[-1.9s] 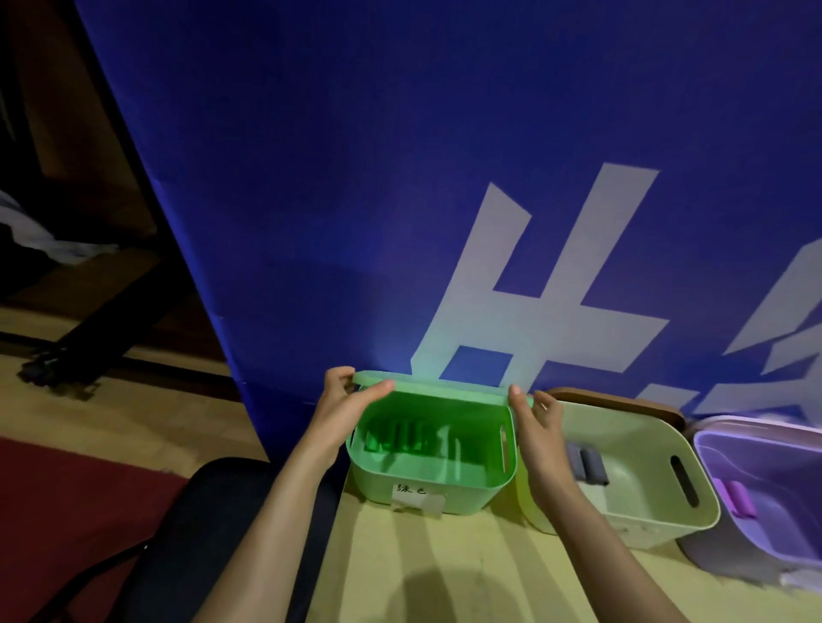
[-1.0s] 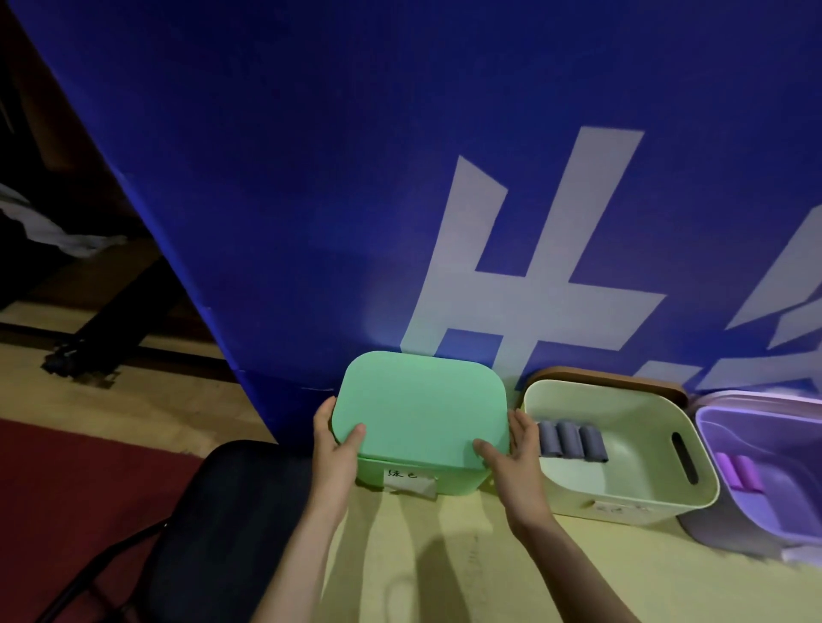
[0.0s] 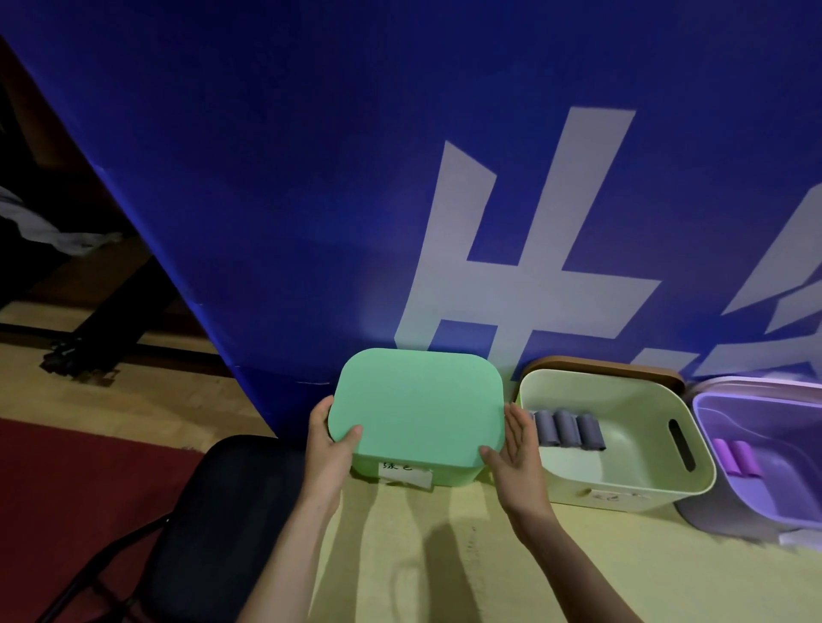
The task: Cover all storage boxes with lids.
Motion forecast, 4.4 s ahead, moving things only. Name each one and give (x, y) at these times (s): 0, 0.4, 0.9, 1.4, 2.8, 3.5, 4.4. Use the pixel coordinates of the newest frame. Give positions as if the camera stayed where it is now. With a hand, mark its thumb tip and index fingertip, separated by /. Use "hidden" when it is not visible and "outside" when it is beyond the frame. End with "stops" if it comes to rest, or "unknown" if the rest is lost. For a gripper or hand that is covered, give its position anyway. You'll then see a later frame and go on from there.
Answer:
brown lid: (604, 367) (604, 367) (604, 367) (604, 367) (611, 362) (641, 372) (613, 428)
left hand: (359, 429)/(342, 395) (385, 392)/(372, 357) (398, 383)/(382, 354) (436, 378)/(432, 365) (571, 348)/(544, 359) (567, 336)/(549, 353) (557, 458)/(529, 423)
right hand: (482, 453)/(504, 406) (462, 417)/(466, 373) (429, 389)/(453, 354) (486, 397)/(479, 387) (654, 376)/(682, 367) (734, 386)/(734, 366) (699, 478)/(714, 466)

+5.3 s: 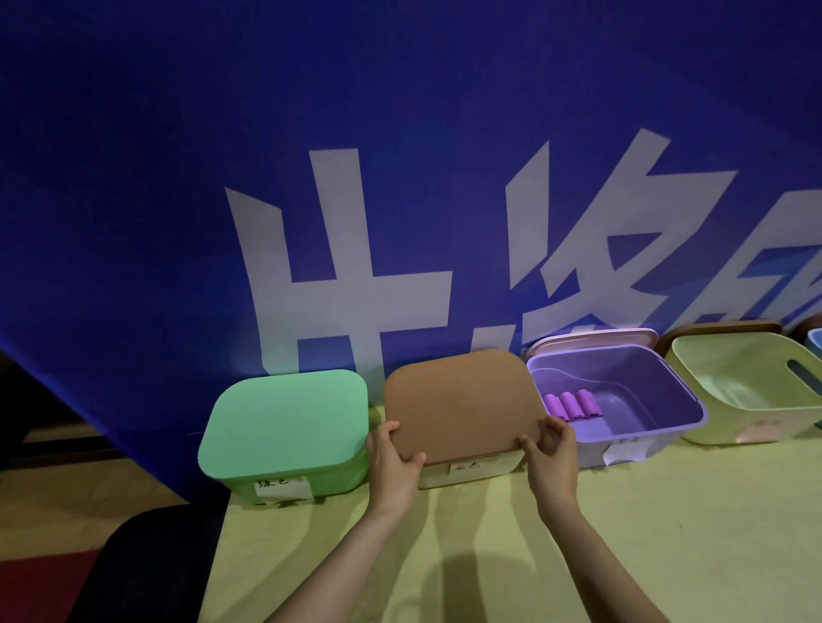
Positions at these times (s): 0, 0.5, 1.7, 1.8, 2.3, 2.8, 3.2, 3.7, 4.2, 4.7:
brown lid: (462, 405) (464, 401) (446, 403) (442, 403) (432, 406) stops
pale pink lid: (592, 339) (592, 339) (592, 339) (592, 339) (592, 339) (592, 340) (586, 343) (610, 318) (635, 350) (628, 384)
left hand: (421, 454)/(399, 425) (443, 413)/(424, 383) (438, 401)/(418, 379) (434, 397)/(415, 377) (537, 360)/(537, 361) (545, 360)/(517, 360) (549, 360)/(528, 362) (559, 315)/(540, 328) (579, 351)/(566, 362) (586, 428)/(566, 402)
right hand: (523, 438)/(542, 419) (520, 421)/(518, 409) (460, 382)/(474, 355) (459, 385)/(472, 357) (601, 346)/(592, 342) (638, 352)/(647, 349) (636, 352)/(644, 350) (677, 318)/(672, 303) (707, 336)/(695, 342) (687, 401)/(696, 375)

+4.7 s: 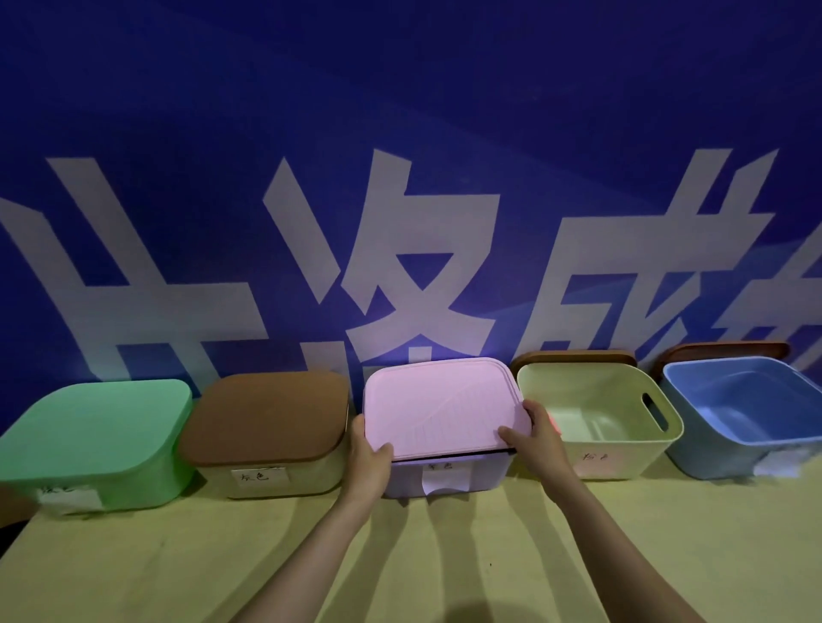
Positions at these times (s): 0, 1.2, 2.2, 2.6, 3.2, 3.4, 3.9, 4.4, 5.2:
pale pink lid: (444, 407) (440, 416) (427, 420) (413, 418) stops
brown lid: (574, 357) (574, 357) (574, 357) (574, 357) (578, 356) (575, 356) (585, 339) (610, 376) (604, 406)
left hand: (387, 450)/(378, 422) (430, 410)/(415, 379) (414, 406)/(404, 385) (514, 385)/(515, 384) (538, 372)/(509, 368) (542, 370)/(511, 369) (541, 348)/(517, 338) (570, 375)/(535, 365) (580, 448)/(545, 417)
right hand: (499, 427)/(521, 401) (446, 394)/(459, 363) (440, 395)/(445, 376) (592, 371)/(585, 370) (622, 372)/(636, 368) (616, 373)/(630, 369) (647, 340)/(650, 336) (690, 373)/(678, 379) (667, 441)/(676, 420)

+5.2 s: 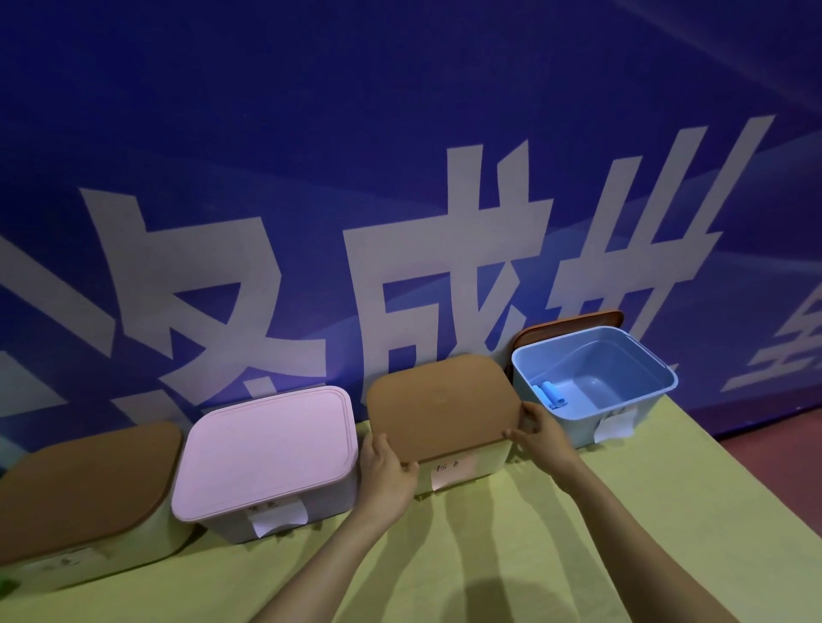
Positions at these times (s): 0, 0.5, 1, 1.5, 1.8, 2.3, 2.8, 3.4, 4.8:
orange-brown ribbed lid: (566, 326) (566, 326) (566, 326) (566, 326) (566, 326) (566, 326) (571, 325) (561, 333) (606, 349)
left hand: (413, 458)/(385, 430) (434, 398)/(409, 373) (436, 394)/(414, 397) (435, 404)/(413, 380) (459, 402)/(462, 404) (546, 385)/(538, 380) (545, 341)/(521, 342) (539, 350)/(522, 356) (570, 367)/(556, 357)
right hand: (503, 430)/(518, 405) (459, 392)/(467, 371) (445, 390)/(459, 360) (443, 389)/(457, 366) (498, 415)/(494, 409) (672, 385)/(661, 375) (620, 331)/(631, 322) (596, 326)/(615, 329) (665, 341)/(663, 333)

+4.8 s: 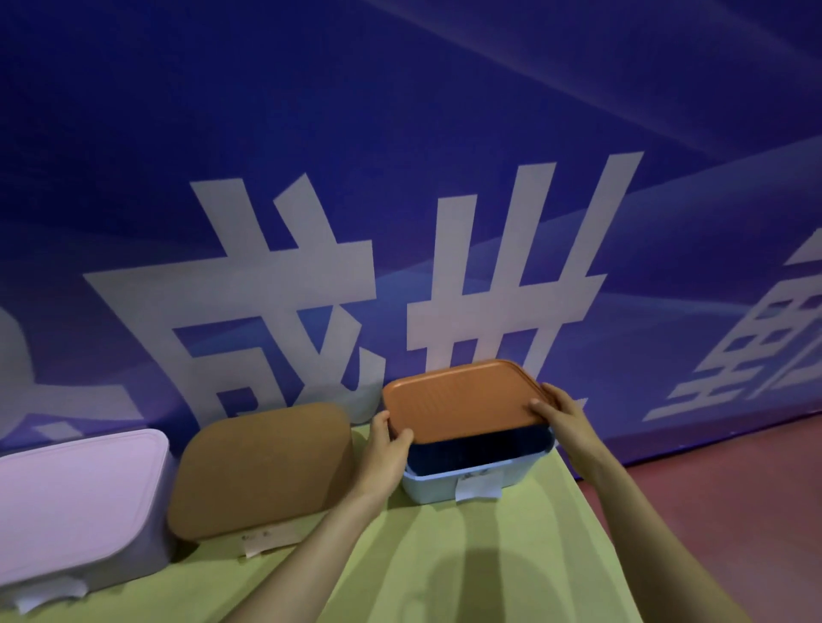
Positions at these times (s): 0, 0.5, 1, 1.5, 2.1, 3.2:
orange-brown ribbed lid: (466, 401) (464, 418) (465, 420) stops
left hand: (407, 428)/(400, 412) (412, 462)/(398, 434) (411, 470)/(396, 442) (454, 451)/(413, 403) (484, 443)/(450, 393) (451, 426)/(439, 398)
right hand: (529, 397)/(538, 382) (533, 436)/(542, 405) (544, 451)/(541, 415) (545, 447)/(543, 417) (483, 388)/(501, 361) (489, 397)/(492, 387)

